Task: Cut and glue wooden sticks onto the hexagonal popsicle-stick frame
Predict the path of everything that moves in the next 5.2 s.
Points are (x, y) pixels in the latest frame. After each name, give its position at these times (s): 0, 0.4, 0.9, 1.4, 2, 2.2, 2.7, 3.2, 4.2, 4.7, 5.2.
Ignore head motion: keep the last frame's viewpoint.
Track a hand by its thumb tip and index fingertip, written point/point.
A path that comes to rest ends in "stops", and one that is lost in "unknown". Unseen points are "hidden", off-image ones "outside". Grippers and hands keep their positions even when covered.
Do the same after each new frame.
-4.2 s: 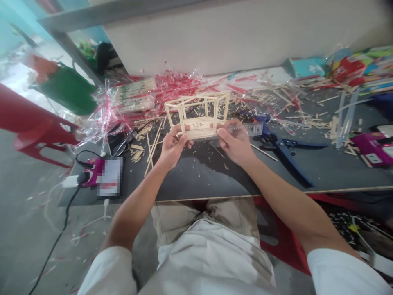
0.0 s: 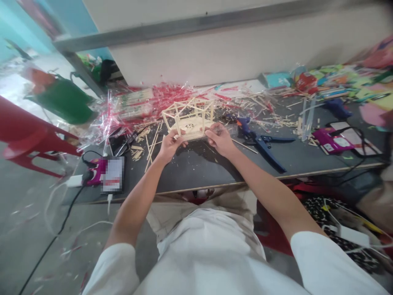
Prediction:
clear plastic ruler: (210, 133) (210, 133) (210, 132) (210, 132) (211, 132) (212, 132) (224, 139) (230, 162) (206, 162) (207, 154) (205, 150)
long thin wooden stick: (243, 145) (243, 145) (243, 145) (243, 145) (243, 145) (243, 145) (243, 145) (243, 145) (235, 140) (240, 145) (244, 120)
left hand: (185, 138)/(183, 134) (185, 138)/(184, 134) (185, 137)/(184, 133) (185, 137)/(184, 133) (185, 138)/(184, 134) (188, 140)/(186, 137) (182, 145)/(182, 141) (200, 169)/(199, 168) (188, 165)/(190, 169) (190, 150)/(191, 154) (189, 147)/(188, 149)
right hand: (205, 132)/(212, 130) (206, 132)/(213, 130) (207, 131)/(213, 130) (207, 131)/(214, 129) (206, 131)/(214, 129) (209, 133)/(214, 131) (224, 134)/(231, 133) (221, 162)/(226, 163) (243, 146)/(242, 143) (242, 148)/(243, 149) (233, 133)/(238, 126)

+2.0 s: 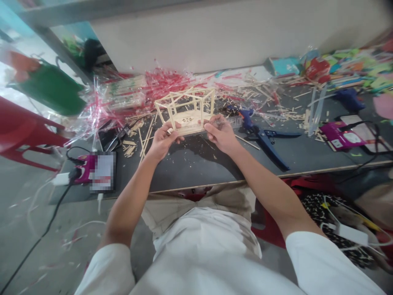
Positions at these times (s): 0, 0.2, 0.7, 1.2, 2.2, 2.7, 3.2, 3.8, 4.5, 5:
clear plastic ruler: (209, 126) (211, 126) (223, 134) (230, 160) (204, 160) (204, 152) (202, 147) (196, 149) (200, 150) (196, 152)
long thin wooden stick: (243, 140) (243, 140) (243, 140) (243, 140) (235, 135) (240, 140) (245, 112) (205, 139) (208, 142) (205, 147)
left hand: (180, 133)/(179, 129) (183, 136)/(182, 132) (177, 140)/(177, 135) (197, 168)/(196, 166) (183, 163)/(185, 167) (185, 147)/(187, 150) (185, 143)/(184, 145) (183, 144)/(184, 144) (179, 143)/(182, 146) (180, 142)/(183, 146)
right hand: (204, 125)/(212, 123) (206, 128)/(213, 126) (223, 130)/(231, 128) (219, 161)/(225, 161) (243, 142)/(242, 138) (243, 144)/(243, 145) (234, 128)/(239, 120) (203, 139)/(206, 139) (219, 140)/(220, 141) (211, 149)/(208, 150)

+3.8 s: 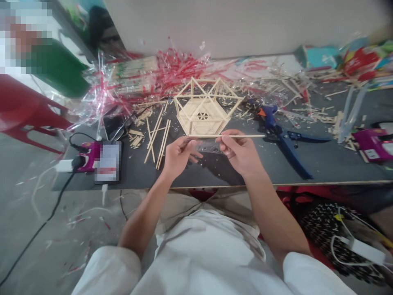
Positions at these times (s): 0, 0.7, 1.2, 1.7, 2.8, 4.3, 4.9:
long thin wooden stick: (226, 136) (227, 140) (222, 145) (222, 146) (223, 145) (214, 141) (214, 141)
right hand: (222, 136)/(224, 136) (238, 138)/(237, 139) (226, 147)/(222, 148) (226, 147)/(222, 149) (226, 146)/(222, 148) (211, 142)/(208, 143) (211, 142)/(207, 143)

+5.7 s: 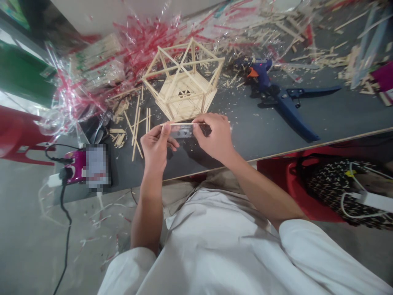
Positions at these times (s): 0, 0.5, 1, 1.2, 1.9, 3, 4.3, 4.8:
clear plastic ruler: (189, 130) (187, 131) (192, 140) stops
long thin wooden stick: (195, 123) (195, 123) (205, 120) (201, 130) (196, 134) (195, 136) (198, 134) (197, 133)
left hand: (171, 121)/(174, 126) (169, 122)/(173, 126) (173, 133)/(164, 122) (188, 137)/(192, 127) (183, 140)/(190, 135) (181, 143)/(190, 136) (185, 139)/(191, 136) (183, 138)/(191, 136)
right hand: (195, 125)/(192, 127) (194, 124)/(191, 128) (203, 123)/(201, 127) (199, 131)/(197, 134) (195, 137)/(194, 141) (194, 137)/(193, 142) (197, 135)/(196, 140) (196, 135)/(193, 138)

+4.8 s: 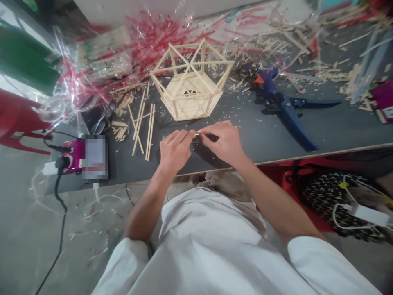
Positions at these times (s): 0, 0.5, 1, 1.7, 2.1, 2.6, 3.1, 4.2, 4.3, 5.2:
long thin wooden stick: (201, 133) (207, 129) (209, 126) (206, 121) (207, 120) (202, 119) (202, 118) (203, 119) (203, 119) (202, 130)
blue-handled cutting shears: (289, 112) (289, 112) (291, 110) (247, 144) (226, 143) (215, 144) (211, 146) stops
left hand: (187, 136)/(194, 135) (185, 135)/(196, 133) (186, 134)/(197, 132) (190, 136)/(194, 131) (190, 138)/(195, 132) (188, 139)/(192, 131) (185, 139)/(190, 135) (186, 141)/(190, 132) (185, 142)/(190, 132) (184, 155)/(190, 144)
right hand: (200, 134)/(196, 137) (254, 119)/(261, 104) (286, 118)/(314, 97) (248, 152)/(245, 149) (221, 150)/(218, 141) (212, 152)/(207, 140) (217, 158)/(207, 138) (216, 155)/(208, 139) (211, 153)/(208, 141) (209, 153)/(228, 166)

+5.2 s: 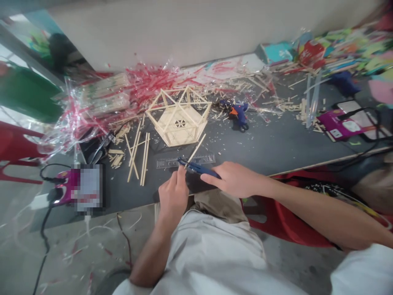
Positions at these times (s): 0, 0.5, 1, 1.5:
long thin wooden stick: (193, 155) (194, 165) (190, 165) (191, 160)
blue-handled cutting shears: (204, 170) (207, 183) (200, 181) (197, 180)
left hand: (177, 178)/(183, 168) (180, 194)/(185, 180) (175, 192)/(180, 179) (173, 186)/(180, 180)
right hand: (200, 176)/(218, 187) (204, 188)/(224, 199) (196, 188)/(216, 200) (194, 184)/(216, 196)

